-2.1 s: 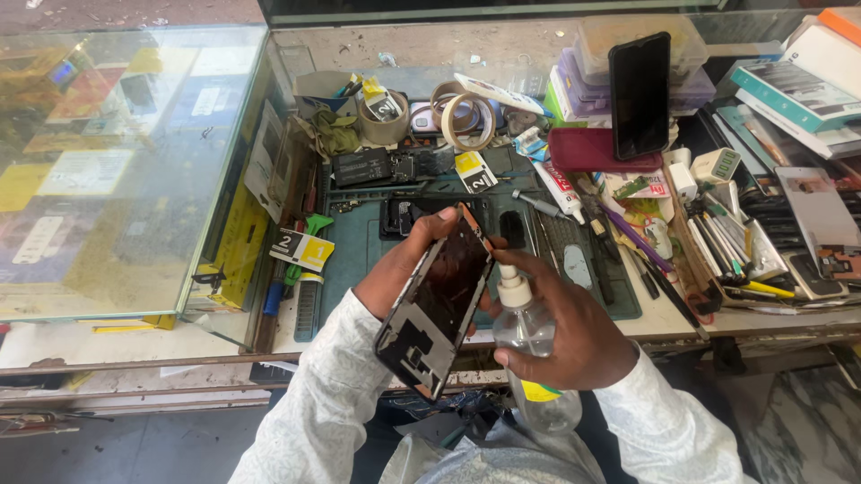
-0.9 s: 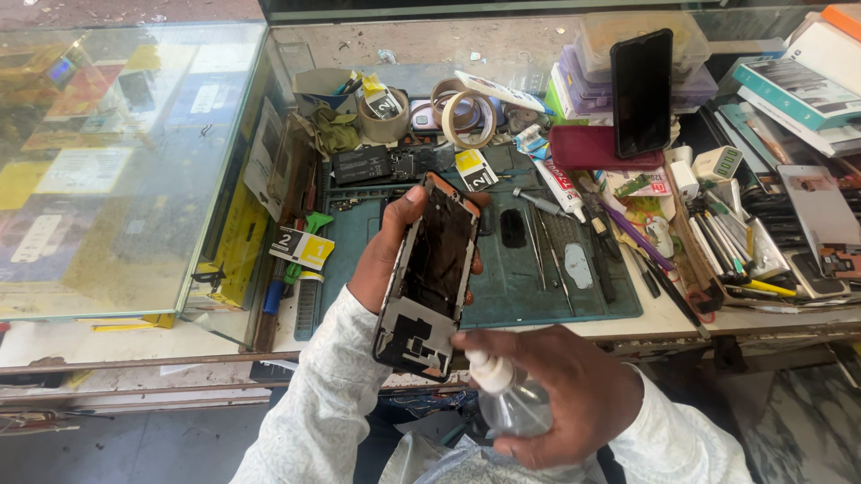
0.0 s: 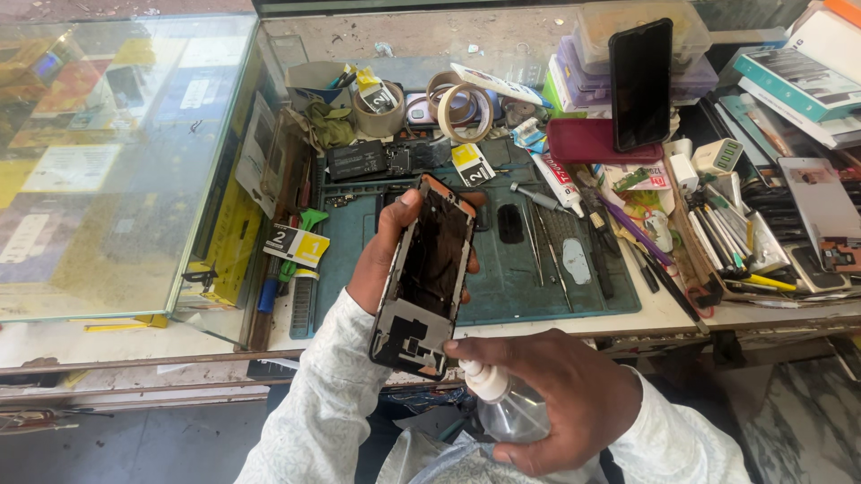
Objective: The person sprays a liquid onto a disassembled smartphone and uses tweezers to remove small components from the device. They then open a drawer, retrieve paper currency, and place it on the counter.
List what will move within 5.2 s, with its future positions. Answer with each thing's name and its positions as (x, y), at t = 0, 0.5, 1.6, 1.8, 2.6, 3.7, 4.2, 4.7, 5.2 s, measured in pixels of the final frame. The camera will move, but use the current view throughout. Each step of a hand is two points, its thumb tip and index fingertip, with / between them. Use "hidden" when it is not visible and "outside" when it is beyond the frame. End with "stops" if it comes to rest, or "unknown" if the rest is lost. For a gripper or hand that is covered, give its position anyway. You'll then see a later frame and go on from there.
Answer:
disassembled smartphone frame: (424, 277) (419, 267) (413, 273) (402, 277) (439, 282) (438, 293) stops
clear spray bottle: (511, 410) (516, 419) (809, 92) (794, 98) (769, 127) stops
metal tweezers: (534, 246) (534, 246) (534, 246) (534, 246) (534, 246) (529, 241) (513, 272) (484, 263) (479, 259)
left hand: (404, 192)/(475, 204) (380, 187)/(456, 181) (386, 278)/(359, 216) (377, 289)/(335, 229) (437, 315)/(391, 250) (415, 335)/(381, 267) (412, 330)/(371, 262) (434, 323)/(383, 270) (433, 322)/(386, 270)
right hand: (511, 450)/(458, 339) (516, 460)/(458, 354) (799, 80)/outside (808, 84)/outside (550, 261)/(560, 250) (546, 268)/(552, 257) (526, 291)/(526, 272) (494, 276)/(490, 267) (487, 273)/(488, 270)

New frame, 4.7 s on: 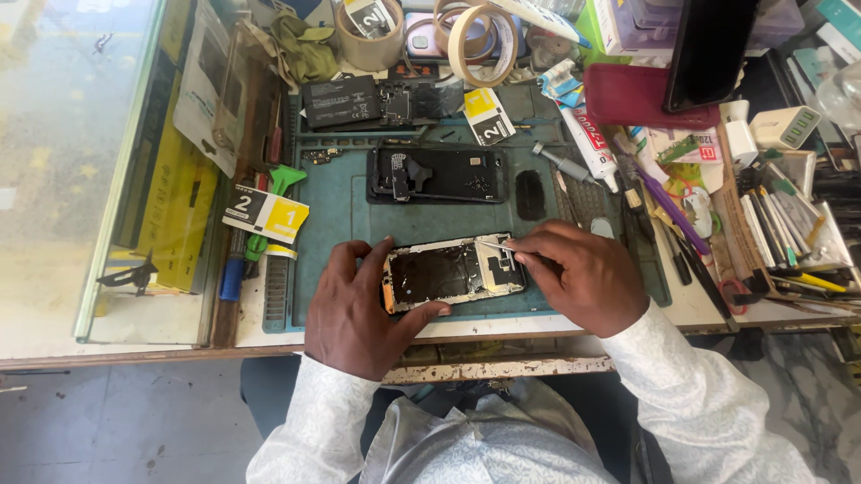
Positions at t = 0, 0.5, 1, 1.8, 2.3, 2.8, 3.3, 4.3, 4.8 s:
right hand: (520, 257)/(515, 245) (511, 251)/(511, 247) (518, 253)/(517, 246) (516, 249)/(516, 240) (512, 248)/(513, 242) (504, 244)/(507, 236) (516, 248)/(518, 235) (502, 249)/(508, 243) (524, 248)/(524, 237)

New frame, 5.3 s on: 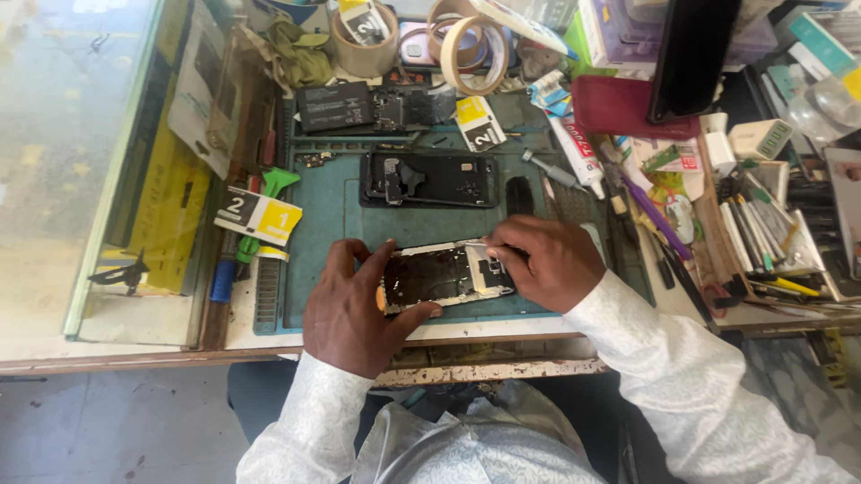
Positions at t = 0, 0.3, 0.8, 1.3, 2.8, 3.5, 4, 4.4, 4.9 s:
metal tweezers: (500, 245) (517, 245) (488, 261) (507, 310) (517, 294) (509, 293) (494, 295) (499, 300) (504, 294)
left hand: (435, 310)/(386, 243) (433, 311)/(383, 246) (436, 304)/(381, 233) (356, 341)/(349, 339) (439, 322)/(397, 244) (434, 316)/(397, 249) stops
right hand: (493, 250)/(497, 248) (507, 248)/(514, 246) (486, 271)/(492, 261) (502, 318)/(504, 301) (531, 299)/(514, 287) (533, 301)/(509, 290) (519, 297)/(502, 293) (515, 304)/(504, 298) (519, 302)/(507, 292)

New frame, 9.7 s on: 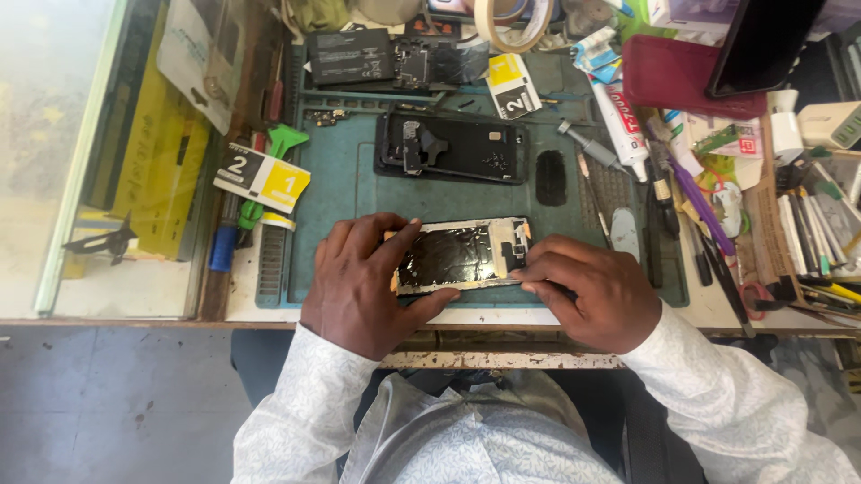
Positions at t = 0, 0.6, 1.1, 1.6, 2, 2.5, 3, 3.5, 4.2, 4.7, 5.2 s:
metal tweezers: (521, 280) (524, 283) (527, 281) (543, 275) (544, 313) (473, 421) (670, 318) (535, 292) (462, 233) stops
left hand: (448, 298)/(414, 225) (471, 304)/(452, 249) (480, 280)/(482, 276) (478, 279)/(479, 278) (476, 324)/(454, 342) (443, 439)/(425, 432) (384, 422)/(367, 415) (423, 441)/(377, 427) (425, 315)/(408, 284) stops
right hand: (533, 286)/(528, 278) (531, 288)/(523, 273) (535, 287)/(528, 274) (542, 282)/(540, 267) (542, 316)/(540, 297) (501, 434)/(495, 420) (698, 332)/(694, 301) (495, 296)/(489, 265) (418, 239)/(415, 232) stops

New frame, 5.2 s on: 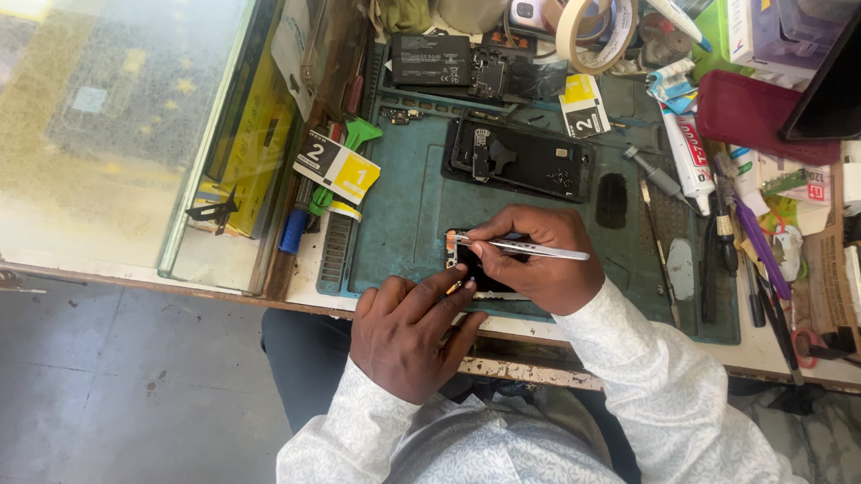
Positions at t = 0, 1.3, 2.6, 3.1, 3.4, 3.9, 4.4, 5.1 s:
metal tweezers: (527, 247) (525, 250) (527, 240) (531, 233) (526, 237) (525, 234) (551, 250) (593, 253)
right hand: (478, 250)/(478, 243) (478, 251)/(479, 245) (477, 247)/(476, 238) (481, 242)/(478, 237) (477, 245)/(474, 235) (480, 237)/(477, 229) (501, 238)/(510, 232) (541, 245)/(545, 241)

